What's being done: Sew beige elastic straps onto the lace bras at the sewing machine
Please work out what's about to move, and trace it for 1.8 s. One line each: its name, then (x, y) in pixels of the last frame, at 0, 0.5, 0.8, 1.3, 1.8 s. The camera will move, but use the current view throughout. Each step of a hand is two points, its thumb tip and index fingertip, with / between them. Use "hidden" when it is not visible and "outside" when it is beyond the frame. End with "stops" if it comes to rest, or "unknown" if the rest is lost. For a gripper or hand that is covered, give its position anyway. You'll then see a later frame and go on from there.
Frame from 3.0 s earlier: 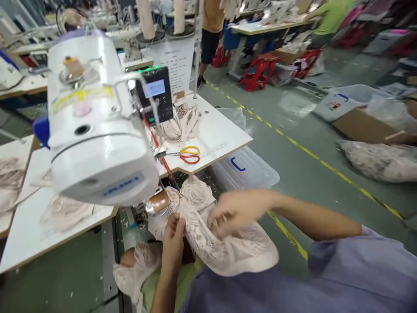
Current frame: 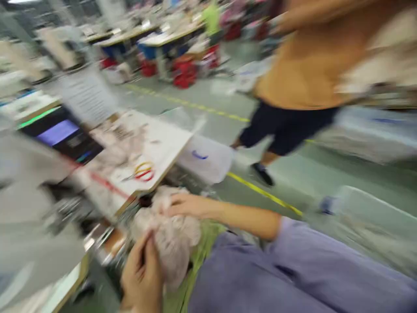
beige lace bra with strap: (171, 233) (127, 281) (114, 285) (111, 281) (115, 271)
left hand: (156, 235)/(153, 228) (112, 281)/(113, 272) (100, 288)/(100, 280) (95, 282)/(100, 266) (102, 283)/(103, 262)

